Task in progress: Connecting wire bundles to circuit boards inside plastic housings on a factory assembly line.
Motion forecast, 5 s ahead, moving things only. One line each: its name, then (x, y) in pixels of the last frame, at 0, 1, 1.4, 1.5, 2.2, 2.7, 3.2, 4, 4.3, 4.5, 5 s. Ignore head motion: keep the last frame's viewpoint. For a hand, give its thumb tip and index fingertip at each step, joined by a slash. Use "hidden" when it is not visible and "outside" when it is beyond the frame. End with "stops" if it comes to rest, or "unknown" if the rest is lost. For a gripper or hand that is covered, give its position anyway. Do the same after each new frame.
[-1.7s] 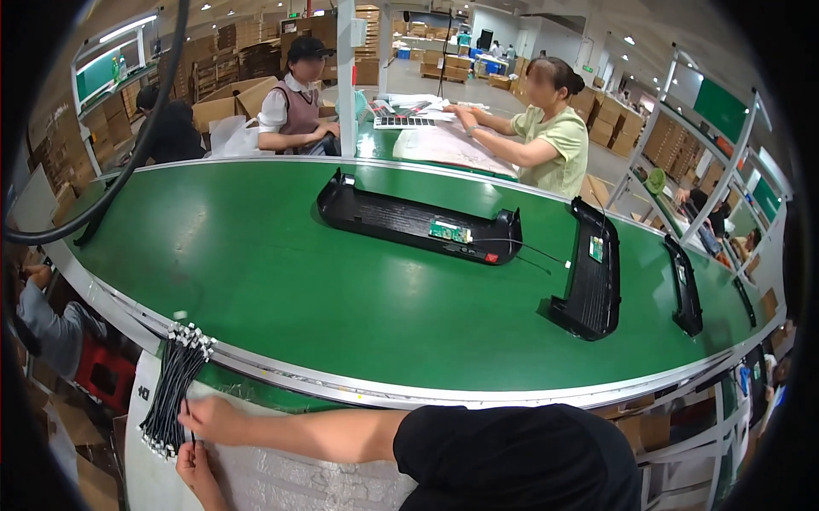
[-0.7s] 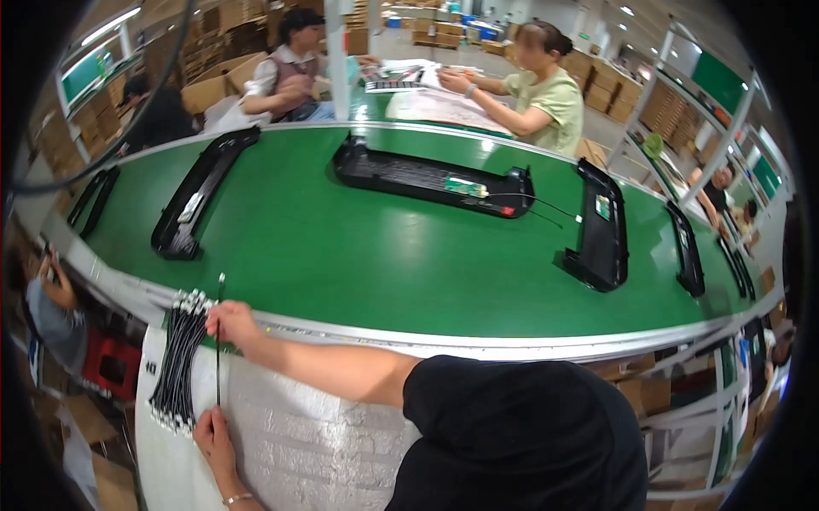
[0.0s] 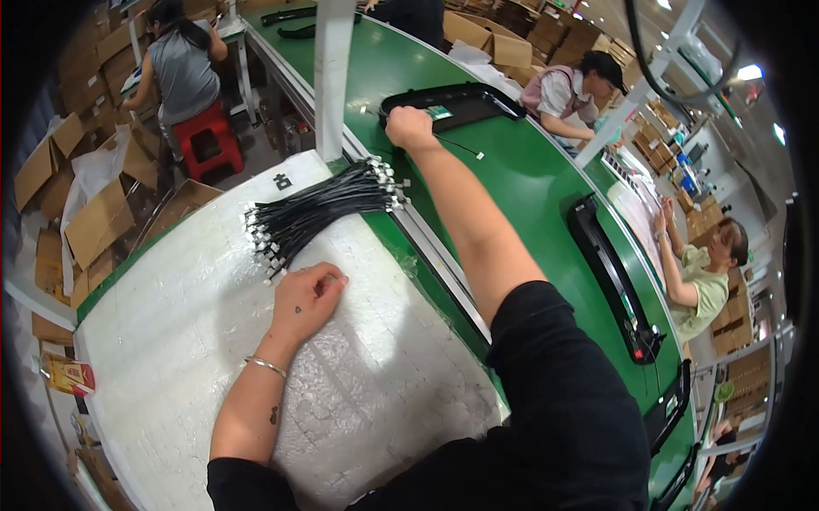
bundle of black wires with white connectors: (322, 207) (322, 207) (322, 207) (322, 207) (322, 207) (322, 207) (322, 207) (322, 207) (322, 207) (322, 207) (341, 220)
black plastic housing with circuit board: (454, 109) (552, 409) outside (381, 484) (378, 492) (371, 482) (363, 473) outside (493, 487) (569, 278) (630, 292)
single black wire with white connectors: (429, 133) (541, 376) (500, 326) (496, 305) (461, 377) (489, 362) (491, 366) (649, 346) stops
left hand: (341, 282)/(335, 281) (355, 377)/(352, 360) outside outside/(361, 510) (413, 433)/(411, 443) (379, 431)/(373, 415) (344, 417)/(342, 412) (356, 436)/(354, 430) (358, 467)/(369, 436) (309, 422)/(298, 382) (353, 268)/(337, 223)
right hand: (387, 120)/(397, 119) (542, 451)/(552, 440) (500, 385)/(505, 373) (485, 369)/(491, 357) (437, 443)/(439, 434) (439, 424)/(439, 423) (439, 440)/(439, 436) (454, 500)/(443, 486) (527, 439)/(543, 441) (584, 344)/(600, 344) (466, 288)/(481, 263)

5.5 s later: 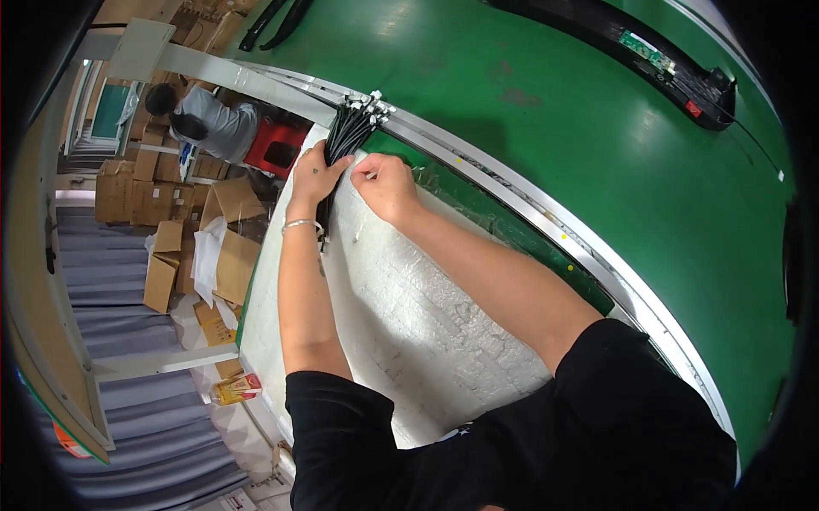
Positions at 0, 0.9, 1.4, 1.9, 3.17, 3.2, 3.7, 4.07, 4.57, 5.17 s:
bundle of black wires with white connectors: (342, 151) (311, 260) (310, 268) (299, 139) (335, 145) stops
single black wire with white connectors: hidden hidden hidden hidden hidden hidden (359, 193) (367, 163) (404, 207) (406, 213)
left hand: (350, 160)/(320, 138) (328, 271)/(341, 217) (335, 280)/(341, 241) (336, 134)/(313, 119) (284, 210)/(287, 208) (293, 221)/(297, 219) (346, 237)/(359, 235) (358, 233)/(370, 231) (310, 230)/(330, 213) (319, 242)/(334, 229)
right hand: (354, 175)/(355, 176) (297, 236)/(301, 225) (287, 251)/(290, 226) (374, 125)/(373, 126) (347, 141)/(348, 142) (347, 141)/(348, 143) (356, 122)/(346, 122) (367, 70)/(350, 78) (321, 249)/(323, 242) (346, 247)/(346, 236)

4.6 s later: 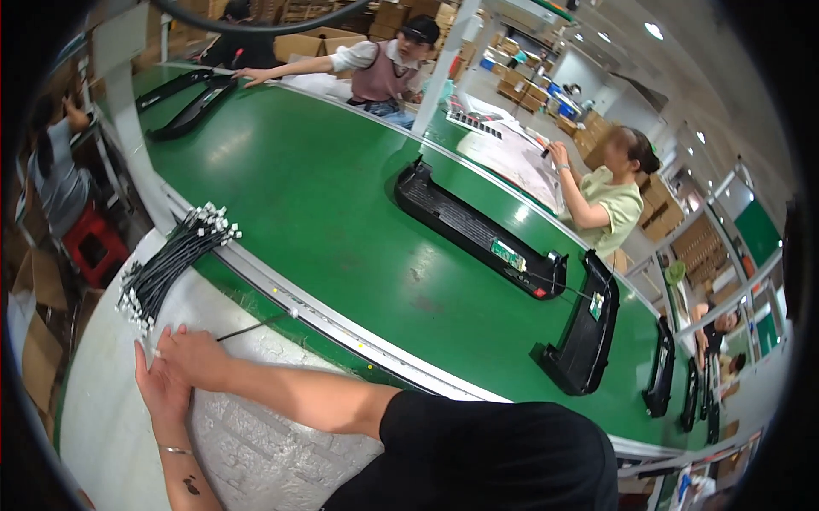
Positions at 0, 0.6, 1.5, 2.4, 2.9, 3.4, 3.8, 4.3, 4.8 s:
single black wire with white connectors: (230, 336) (226, 344) (220, 350) stops
left hand: (141, 343)/(162, 330) (147, 359)/(161, 348) (158, 366)/(162, 376) (154, 361)/(159, 368) (154, 360)/(158, 369) (153, 359)/(158, 368) (153, 358)/(159, 370) (148, 358)/(155, 371) (147, 357)/(154, 376)
right hand: (158, 362)/(159, 356) (171, 370)/(171, 359) (173, 377)/(173, 374) stops

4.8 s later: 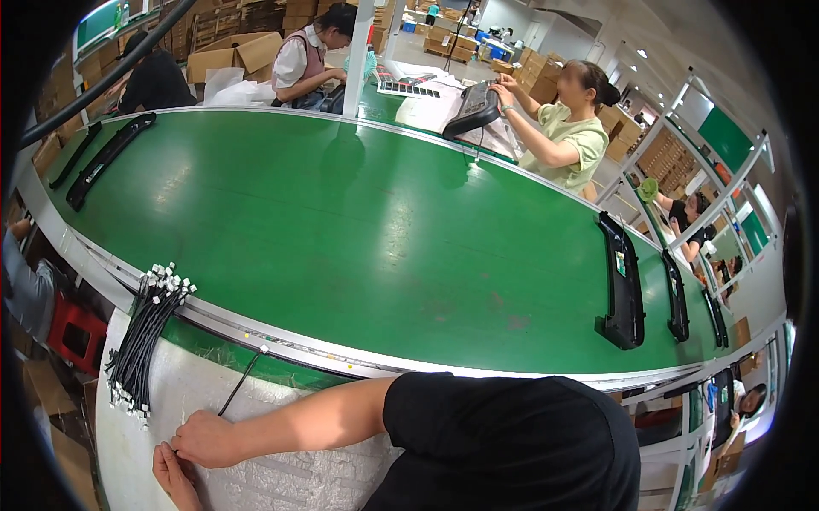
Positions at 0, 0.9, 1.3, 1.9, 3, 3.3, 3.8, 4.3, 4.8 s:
black plastic housing with circuit board: (316, 74) (316, 74) (316, 74) (195, 169) (254, 509) outside outside outside outside
single black wire with white connectors: (224, 409) (230, 407) (220, 418) (200, 191) (333, 299) (300, 358) (310, 355) (283, 375) (299, 356)
left hand: (159, 442)/(173, 458) (165, 445)/(173, 452) (161, 443)/(175, 459) (163, 429)/(175, 439) outside outside (277, 475)/(293, 482) (259, 470)/(281, 487) (242, 482)/(232, 478)
right hand: (185, 454)/(194, 448) (190, 453)/(191, 449) (195, 449)/(190, 448) (142, 228)/(143, 223) (372, 407)/(364, 401) (321, 442)/(303, 437) (289, 447)/(283, 437) (275, 464)/(265, 463) (304, 456)/(297, 454)

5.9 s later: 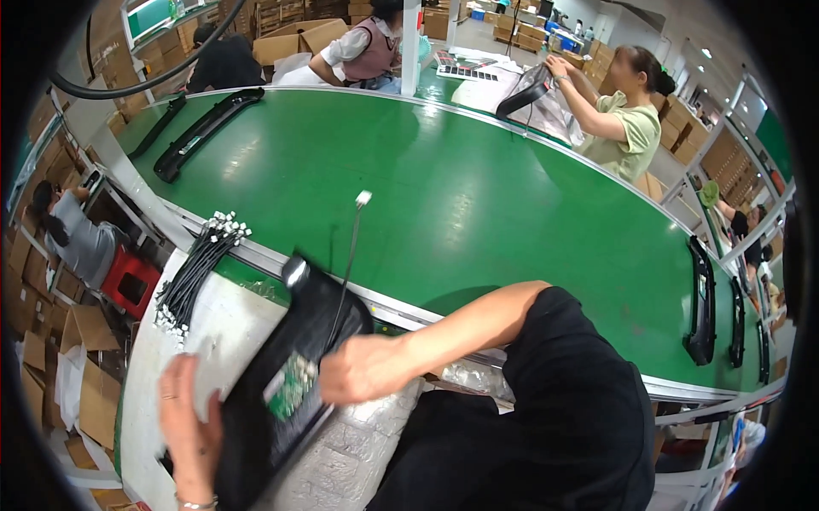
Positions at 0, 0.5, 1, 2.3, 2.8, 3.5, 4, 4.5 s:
black plastic housing with circuit board: (271, 390) (372, 153) (396, 166) stops
single black wire with white connectors: hidden hidden hidden (220, 323) (267, 338) (264, 334) stops
left hand: (212, 400)/(195, 361) (211, 371)/(197, 349) (200, 341)/(195, 339) (200, 334)/(217, 336) (204, 360)/(211, 360) (186, 360)/(192, 358) (189, 351)/(198, 362) (196, 350)/(204, 366)
right hand: (348, 389)/(348, 382) (402, 173)/(410, 160) (180, 270)/(177, 266) (201, 332)/(198, 328) (224, 362)/(222, 358) (214, 358)/(219, 353) (213, 354)/(217, 350) (215, 361)/(220, 354)

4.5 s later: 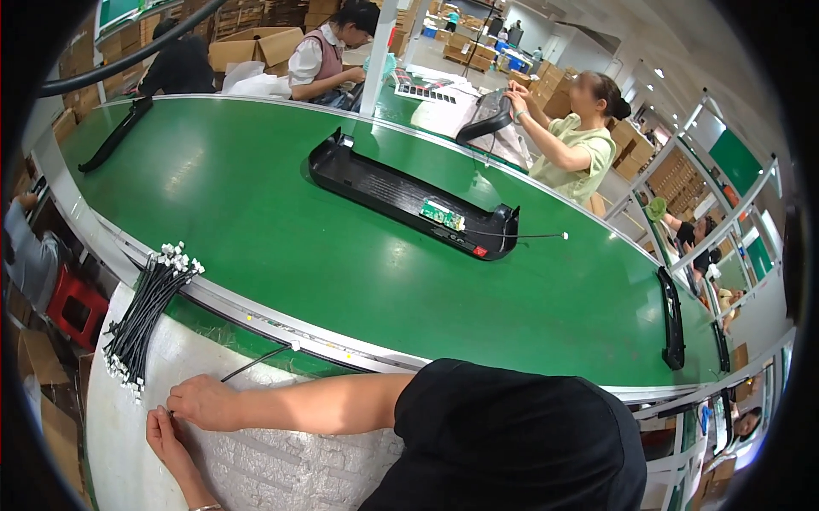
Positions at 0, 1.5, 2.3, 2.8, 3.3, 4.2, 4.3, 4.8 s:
single black wire with white connectors: (230, 376) (228, 379) (227, 377) (227, 375) (226, 375) (236, 373) (237, 374) (197, 213)
left hand: (156, 404)/(168, 422) (157, 411)/(168, 430) (156, 407)/(168, 425) (156, 406)/(168, 425) (157, 406)/(169, 424) (168, 404)/(176, 406) (170, 402)/(178, 404) (169, 394)/(178, 398)
right hand: (181, 417)/(184, 409) (182, 422)/(186, 416) (180, 420)/(183, 414) (180, 419)/(183, 413) (182, 418)/(185, 413) (193, 419)/(187, 412) (195, 420)/(188, 411) (145, 239)/(153, 235)

